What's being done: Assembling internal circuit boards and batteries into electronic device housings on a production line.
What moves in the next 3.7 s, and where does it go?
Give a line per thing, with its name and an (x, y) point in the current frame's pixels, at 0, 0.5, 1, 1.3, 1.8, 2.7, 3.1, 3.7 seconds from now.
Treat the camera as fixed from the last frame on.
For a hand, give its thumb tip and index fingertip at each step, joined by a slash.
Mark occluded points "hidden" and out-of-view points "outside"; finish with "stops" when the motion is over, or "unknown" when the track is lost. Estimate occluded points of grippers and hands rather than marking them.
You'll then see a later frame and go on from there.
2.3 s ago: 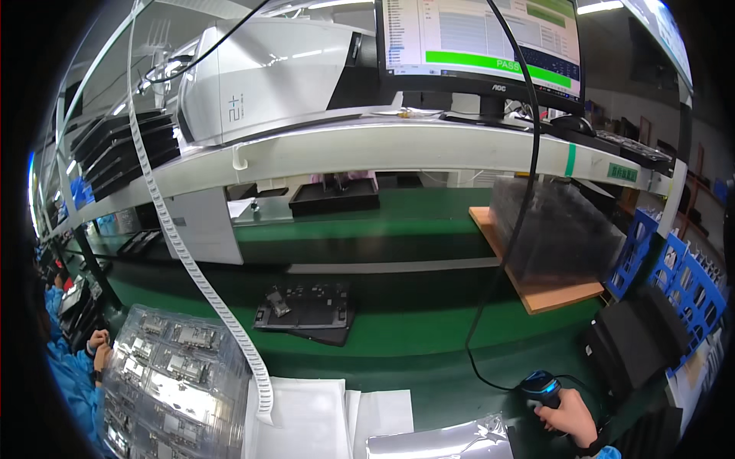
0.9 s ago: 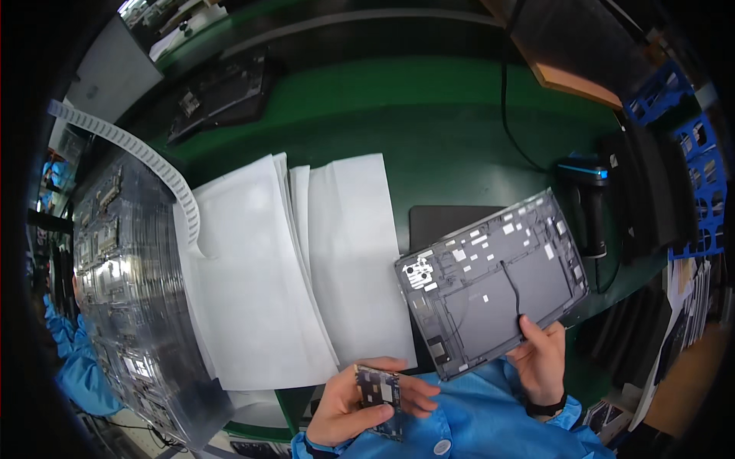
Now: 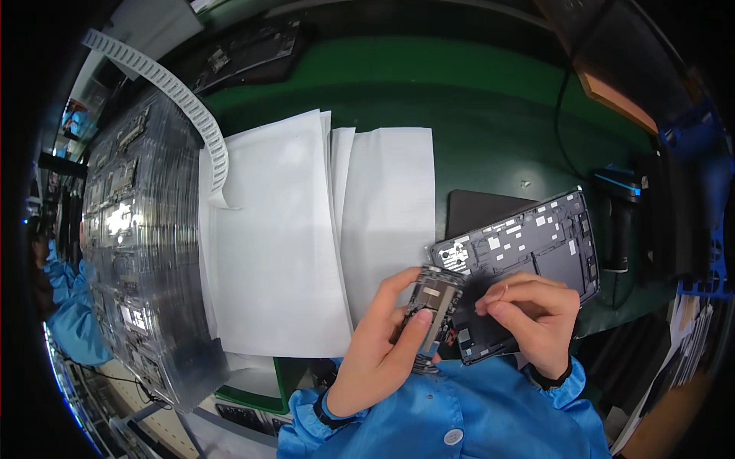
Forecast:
grey tablet housing: (517, 264) (517, 264) (517, 264) (517, 264) (517, 264) (517, 264) (512, 279) (546, 263)
circuit board: (431, 316) (436, 355) (446, 360) (447, 362) (446, 361) (477, 343) (353, 18) (353, 18)
black foam pad: (480, 212) (480, 212) (480, 212) (480, 212) (480, 212) (480, 212) (480, 212) (511, 192)
left hand: (425, 315)/(418, 274) (423, 357)/(442, 314) (424, 362)/(446, 324) (424, 363)/(445, 324) (423, 369)/(445, 331) (457, 346)/(469, 304) (446, 317)/(426, 271) (486, 291)/(470, 244)
right hand: (489, 305)/(488, 295) (494, 325)/(490, 316) (479, 339)/(480, 331) (476, 337)/(478, 331) (475, 339)/(478, 334) (507, 319)/(498, 301) (598, 277)/(600, 272) (598, 266)/(606, 260)

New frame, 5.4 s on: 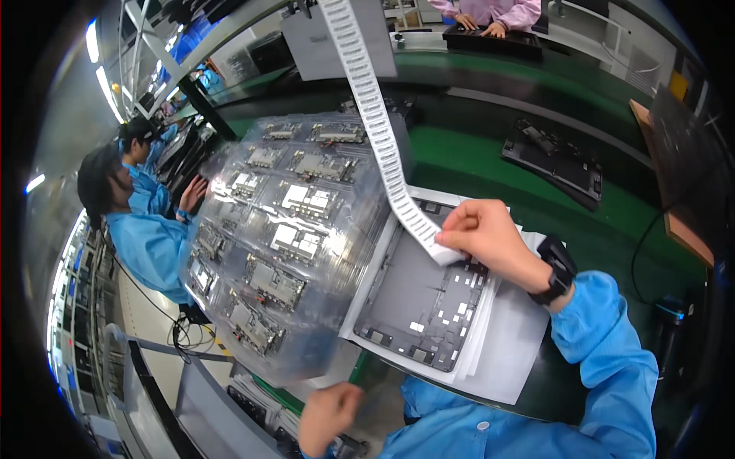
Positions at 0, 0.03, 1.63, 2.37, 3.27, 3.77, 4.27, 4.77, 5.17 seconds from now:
black and blue barcode scanner: (668, 327) (668, 327) (668, 327) (668, 327) (668, 327) (668, 327) (674, 336) (622, 398) (613, 381)
grey tablet housing: (423, 293) (423, 293) (426, 280) (337, 243) (579, 347) stops
circuit board: hidden hidden hidden hidden hidden hidden hidden (254, 178) (261, 162)
long strip of barcode labels: (377, 126) (370, 131) (433, 175) stops
white foam sheet: (442, 196) (442, 196) (442, 196) (442, 196) (405, 262) (323, 380) hidden hidden hidden
left hand: (347, 394)/(347, 390) (374, 405)/(376, 403) (395, 358)/(412, 344) (265, 396)/(265, 366) (434, 345)/(437, 317) (328, 380)/(325, 364) (212, 347)/(204, 339) (239, 174)/(237, 171) (275, 150)/(251, 160)

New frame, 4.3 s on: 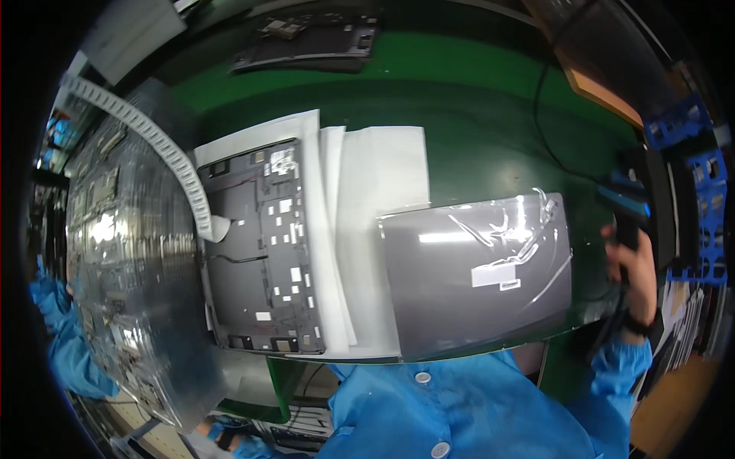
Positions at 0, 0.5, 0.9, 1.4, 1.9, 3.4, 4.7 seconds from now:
black and blue barcode scanner: (626, 216) (578, 300) (555, 289) (489, 373) (487, 336) (616, 204) (616, 204)
grey tablet housing: (477, 275) (477, 275) (477, 275) (477, 275) (477, 275) (560, 274) (534, 235)
circuit board: hidden (78, 245) (91, 211) (244, 287) (289, 367) (388, 399) (439, 328)
left hand: (170, 402)/(161, 399) (66, 253)/(67, 249) (93, 193)/(85, 214) (108, 308)/(135, 314) (219, 400)/(229, 405) (335, 329)/(367, 361) (440, 316)/(443, 291)
right hand: (608, 251)/(609, 231) (578, 338)/(572, 306) (553, 330)/(555, 313) (521, 379)/(485, 338) (523, 373)/(500, 328) (576, 313)/(574, 280) (498, 299)/(496, 285)

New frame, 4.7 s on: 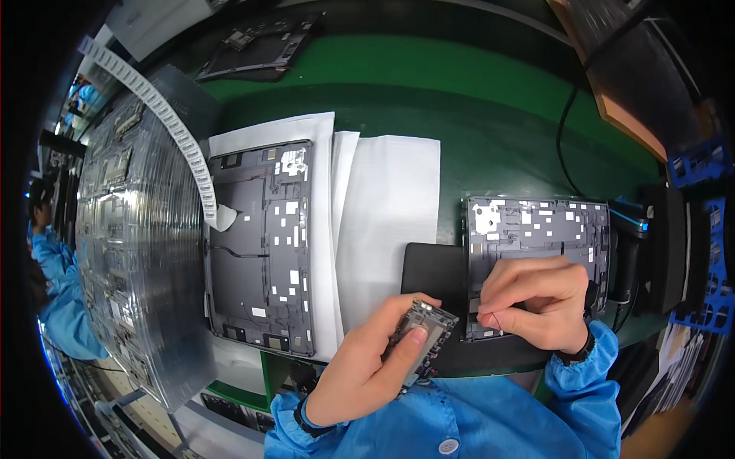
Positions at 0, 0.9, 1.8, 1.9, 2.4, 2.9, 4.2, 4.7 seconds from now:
circuit board: (420, 341) (451, 357) (456, 359) (455, 359) (464, 356) (462, 356) (454, 313) (389, 13)
black foam pad: (436, 281) (436, 281) (436, 281) (436, 281) (436, 281) (436, 281) (436, 281) (447, 317)
left hand: (421, 331)/(429, 304) (446, 378)/(443, 353) (447, 381)/(446, 357) (447, 380)/(446, 357) (454, 379)/(455, 353) (447, 380)/(448, 355) (468, 315)/(461, 286) (411, 335)/(389, 283)
right hand: (483, 322)/(482, 308) (484, 347)/(484, 342) (483, 343)/(485, 338) (484, 345)/(485, 341) (489, 351)/(493, 349) (483, 353)/(488, 349) (565, 269)/(570, 230) (596, 282)/(603, 271)

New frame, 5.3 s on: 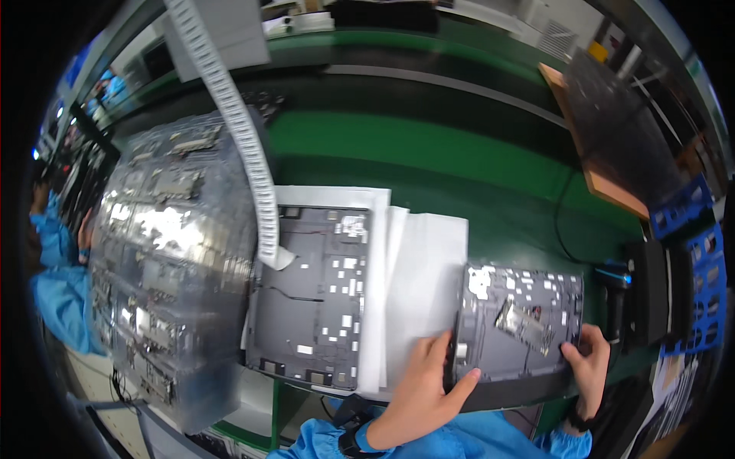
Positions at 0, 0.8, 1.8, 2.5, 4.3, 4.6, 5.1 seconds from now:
grey tablet housing: (519, 324) (447, 123) (429, 116) stops
grey tablet housing: (310, 296) (310, 296) (310, 296) (310, 296) (292, 284) (281, 291) (457, 324)
black foam pad: (511, 392) (452, 165) (439, 148) stops
long strip of barcode labels: (239, 120) (249, 99) (242, 104) (234, 150) stops
small barcode label: hidden hidden (305, 283) hidden hidden (434, 349) (476, 348)
left hand: (468, 370)/(449, 331) (278, 257)/(273, 258) (300, 292)/(298, 273) (255, 355)/(243, 342) (276, 355)/(260, 324) (273, 355)/(262, 337) (391, 359)/(366, 320)
right hand: (565, 348)/(574, 331) (506, 131)/(503, 116) (328, 295)/(329, 282) (548, 333)/(555, 322) unknown

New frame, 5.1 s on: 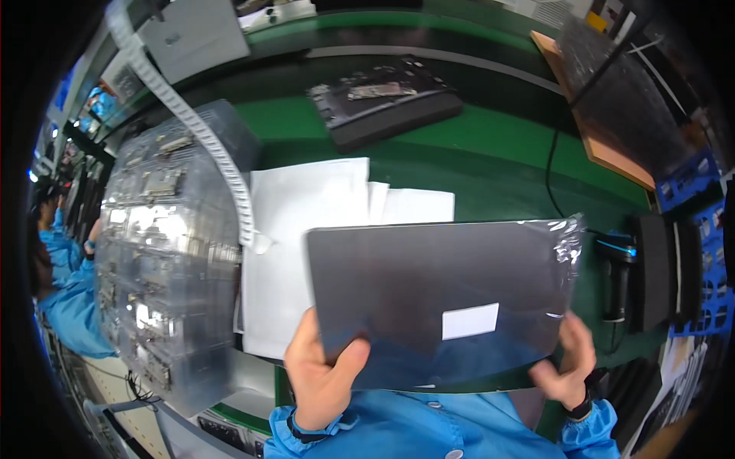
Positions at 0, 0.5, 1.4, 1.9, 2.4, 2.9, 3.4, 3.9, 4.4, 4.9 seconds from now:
black and blue barcode scanner: (617, 266) (617, 266) (617, 266) (592, 333) (553, 334) (532, 280) (517, 338) (488, 345) (499, 279) (598, 239)
grey tablet housing: (442, 304) (466, 311) stops
circuit board: hidden hidden hidden hidden hidden (122, 226) (227, 246) (374, 293) (360, 171) (348, 178)
small barcode label: (464, 330) (505, 325) (495, 333) stops
white foam sheet: (293, 229) (293, 229) (328, 339) hidden hidden hidden hidden hidden hidden hidden
left hand: (365, 342)/(342, 302) (361, 365)/(344, 314) (293, 393)/(292, 389) (214, 387)/(205, 376) (107, 306)/(109, 294) (130, 223)/(117, 232) (148, 256)/(159, 258) (334, 288)/(334, 283) (323, 154)/(326, 168) (310, 154)/(306, 166)
right hand: (551, 348)/(568, 311) (515, 324)/(512, 331) (616, 274)/(630, 278) (586, 364)/(600, 330) (558, 355)/(550, 329) (530, 313)/(524, 261) (509, 374)/(504, 318) (500, 365)/(483, 333) (493, 318)/(484, 270) (559, 275)/(561, 246)

